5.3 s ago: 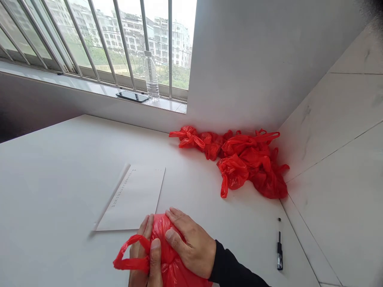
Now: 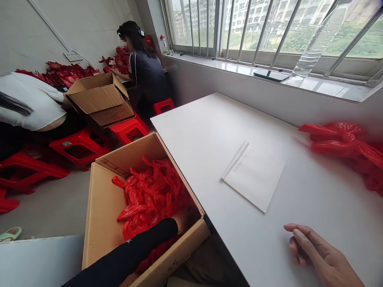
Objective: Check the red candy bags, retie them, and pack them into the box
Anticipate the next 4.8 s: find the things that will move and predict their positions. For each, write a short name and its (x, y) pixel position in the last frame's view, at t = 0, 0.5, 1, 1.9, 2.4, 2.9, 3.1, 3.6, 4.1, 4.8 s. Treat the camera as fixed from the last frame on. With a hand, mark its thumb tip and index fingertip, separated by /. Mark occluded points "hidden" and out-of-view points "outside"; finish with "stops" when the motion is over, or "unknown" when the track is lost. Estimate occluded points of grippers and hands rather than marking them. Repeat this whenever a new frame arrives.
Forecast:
right hand: (294, 236)/(286, 229) (322, 207)/(303, 208) outside outside outside outside outside outside outside outside

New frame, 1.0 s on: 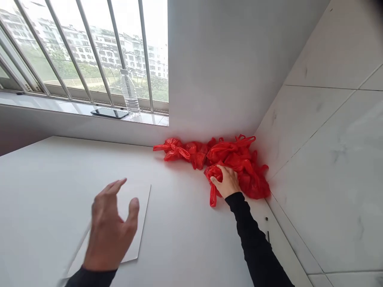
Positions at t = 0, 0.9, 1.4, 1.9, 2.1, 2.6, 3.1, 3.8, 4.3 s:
red plastic candy bag: (215, 177) (201, 203) (201, 208) (203, 215) (202, 214) (202, 217) (201, 218) (202, 221) (200, 221)
right hand: (213, 176)/(217, 168) (211, 202)/(211, 207) (210, 210)/(209, 198) (216, 205)/(213, 205) (213, 209)/(213, 205) (209, 214)/(207, 212) (208, 217)/(207, 215) (210, 214)/(212, 217) (211, 211)/(213, 216)

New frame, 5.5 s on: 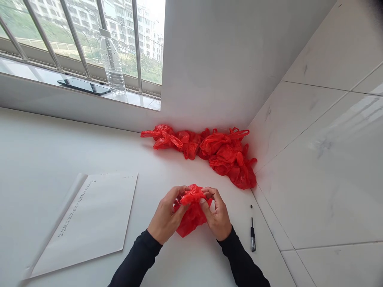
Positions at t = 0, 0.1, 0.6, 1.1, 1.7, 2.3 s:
red plastic candy bag: (192, 211) (192, 211) (189, 212) (194, 211) (184, 206) (185, 202)
left hand: (188, 197)/(189, 196) (188, 196)/(188, 197) (183, 192)/(182, 198) (192, 205)/(189, 185) (167, 192)/(170, 185) (165, 187)/(166, 186)
right hand: (204, 199)/(202, 196) (204, 199)/(202, 198) (203, 199)/(201, 199) (214, 195)/(203, 196) (206, 196)/(202, 200) (213, 193)/(212, 196)

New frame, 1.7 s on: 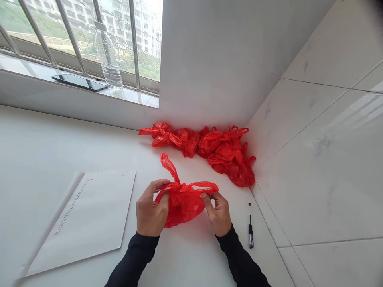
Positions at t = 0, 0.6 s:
right hand: (205, 195)/(201, 198) (211, 192)/(211, 195)

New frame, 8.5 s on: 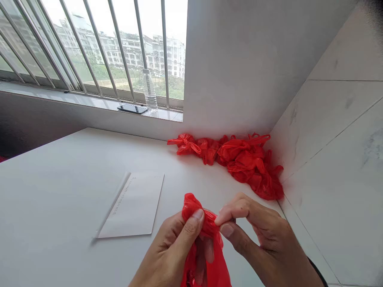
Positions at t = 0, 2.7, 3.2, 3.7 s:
red plastic candy bag: (205, 251) (206, 247) (199, 253) (196, 255)
left hand: (208, 214)/(209, 247) outside/(200, 242) (199, 254)/(208, 231) (202, 260)/(204, 233)
right hand: (222, 227)/(221, 234) (207, 181)/(210, 191) (198, 189)/(201, 194) (198, 191)/(202, 197)

